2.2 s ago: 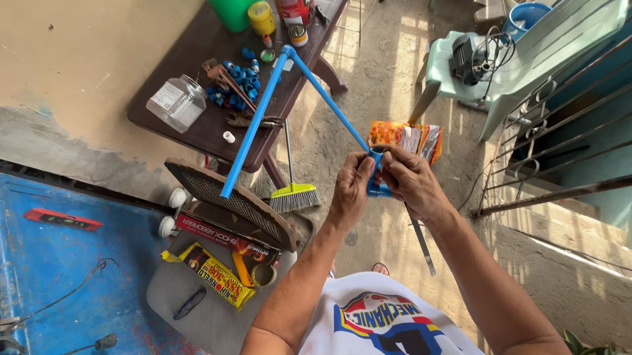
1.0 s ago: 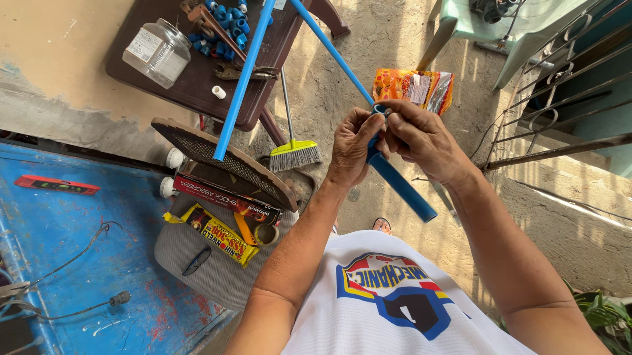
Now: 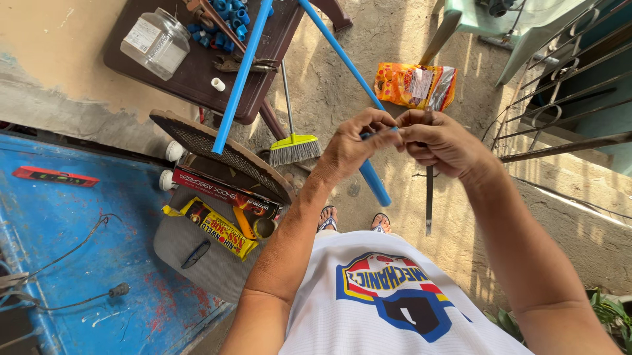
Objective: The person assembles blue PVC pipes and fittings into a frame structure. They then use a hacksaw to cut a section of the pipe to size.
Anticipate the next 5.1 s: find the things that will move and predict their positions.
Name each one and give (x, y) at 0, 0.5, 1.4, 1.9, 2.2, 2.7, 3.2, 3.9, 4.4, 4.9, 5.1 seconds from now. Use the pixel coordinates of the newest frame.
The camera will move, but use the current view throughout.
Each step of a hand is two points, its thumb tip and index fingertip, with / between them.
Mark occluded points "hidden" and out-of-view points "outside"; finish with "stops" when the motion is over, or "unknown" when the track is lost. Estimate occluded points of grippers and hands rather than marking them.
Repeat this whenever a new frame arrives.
short L-shaped blue PVC pipe with elbow: (363, 160) (381, 139) (395, 159) (391, 103) (355, 63) (287, 21) outside outside outside outside outside
hacksaw blade: (430, 177) (460, 171) (475, 157) (405, 103) (364, 71) (290, 8) outside outside outside stops
small blue PVC adapter fitting: hidden hidden hidden hidden hidden (268, 6) (268, 6) (268, 6) (266, 0) outside outside
left hand: (394, 138)/(395, 129) (399, 135)/(395, 122) (391, 122)/(393, 122) (410, 104)/(407, 96) (371, 58)/(370, 54) (296, 4)/(303, 10) outside outside outside outside outside
right hand: (402, 131)/(399, 132) (412, 123)/(405, 124) (481, 101)/(469, 115) (399, 56)/(397, 77) outside/(338, 11) (303, 7)/outside outside outside outside outside outside

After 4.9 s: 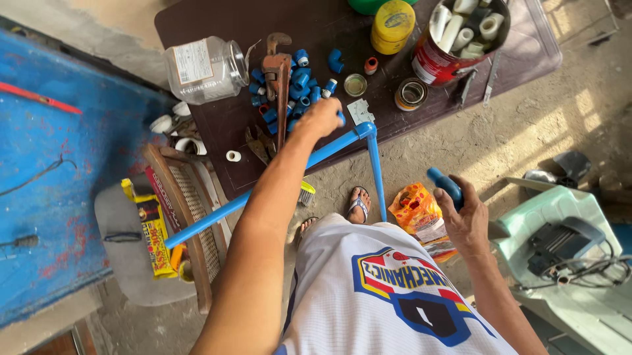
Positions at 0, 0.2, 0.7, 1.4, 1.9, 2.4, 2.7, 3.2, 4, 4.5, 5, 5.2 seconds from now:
short L-shaped blue PVC pipe with elbow: (451, 189) (441, 188) (372, 230) (417, 316) (481, 352) (483, 348) (463, 318) (453, 324) outside outside outside outside
small blue PVC adapter fitting: (340, 118) (340, 99) (311, 202) (340, 273) (412, 312) (423, 316) (415, 301) (417, 302) (501, 348) (534, 342) (552, 341) (557, 343)
left hand: (342, 124)/(340, 113) (337, 100)/(343, 95) (301, 204)/(323, 191) (329, 273)/(350, 256) (414, 322)/(424, 301) (428, 333)/(433, 306) (425, 311)/(414, 303) (428, 319)/(423, 310) (486, 326)/(475, 319) (365, 264)/(355, 254) (387, 295)/(379, 289) (444, 316)/(437, 305)
right hand: (438, 191)/(452, 181) (429, 185)/(432, 180) (360, 232)/(363, 210) (432, 318)/(415, 306) (474, 350)/(463, 323) (481, 344)/(465, 324) (466, 297)/(449, 301) (461, 314)/(445, 319) outside outside/(517, 354) outside/(536, 354) outside

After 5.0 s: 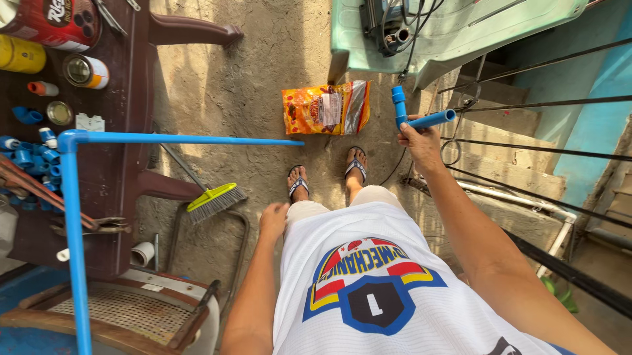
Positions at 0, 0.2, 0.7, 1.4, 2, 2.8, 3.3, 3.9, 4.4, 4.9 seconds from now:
short L-shaped blue PVC pipe with elbow: (408, 123) (408, 124) (403, 132) (398, 136) (400, 132) (403, 134) (400, 135) (397, 143) (423, 135) (407, 134)
small blue PVC adapter fitting: (398, 95) (398, 93) (382, 103) (378, 102) (389, 95) (395, 95) (396, 94) (401, 101) (466, 106) (440, 135)
left hand: (288, 203)/(286, 205) (331, 170)/(327, 167) (369, 98)/(383, 104) (372, 101)/(382, 101) (385, 106)/(392, 103) (390, 111)/(398, 110) (391, 110)/(400, 111) (401, 126)/(404, 115) (383, 116)/(407, 118) (401, 118)/(399, 108)
right hand: (401, 122)/(405, 117) (400, 125)/(403, 119) (401, 138)/(402, 129) (395, 138)/(395, 131) (395, 141)/(395, 131) (399, 144)/(401, 128) (395, 150)/(399, 130) (414, 135)/(417, 115) (446, 111)/(458, 103) (420, 147)/(428, 129)

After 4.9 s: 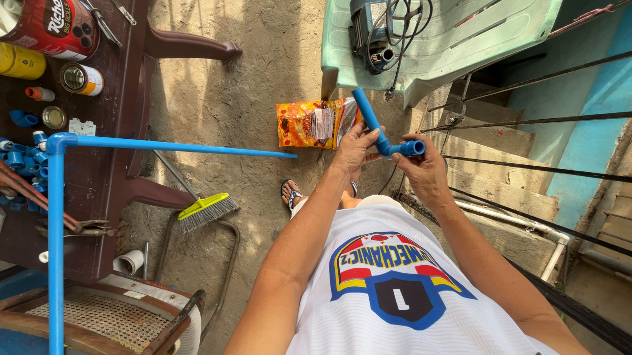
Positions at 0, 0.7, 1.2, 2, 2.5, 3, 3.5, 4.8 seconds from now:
small blue PVC adapter fitting: (415, 148) (405, 142) (402, 141) (398, 145) stops
right hand: (393, 158)/(402, 142) (385, 155)/(394, 137) (383, 155)/(390, 141) (382, 157)/(387, 143) (380, 159)/(385, 144) (377, 160)/(382, 147) (379, 160)/(384, 148) (383, 159)/(389, 148)

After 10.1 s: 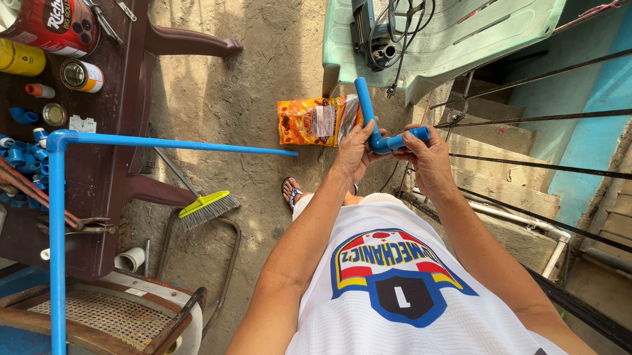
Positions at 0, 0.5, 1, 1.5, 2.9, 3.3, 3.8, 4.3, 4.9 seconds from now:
short L-shaped blue PVC pipe with elbow: (377, 143) (380, 141) (381, 139) (380, 141) (378, 143) (376, 142) (306, 158) (181, 280) (158, 323)
small blue PVC adapter fitting: (419, 135) (424, 132) (426, 132) (425, 133) (418, 137) (416, 137) (341, 146) (199, 271) (176, 313)
left hand: (369, 122)/(377, 121) (370, 120)/(380, 120) (369, 119)/(379, 111) (366, 121)/(378, 113) (367, 126)/(378, 123) (364, 124)/(374, 122) (292, 138)/(302, 133) (146, 277)/(162, 258) (126, 330)/(138, 310)
right hand: (407, 136)/(408, 129) (411, 131)/(416, 122) (412, 133)/(419, 122) (410, 134)/(417, 123) (402, 140)/(406, 133) (400, 140)/(404, 132) (325, 156)/(326, 143) (199, 228)/(200, 224) (90, 143)/(45, 137)

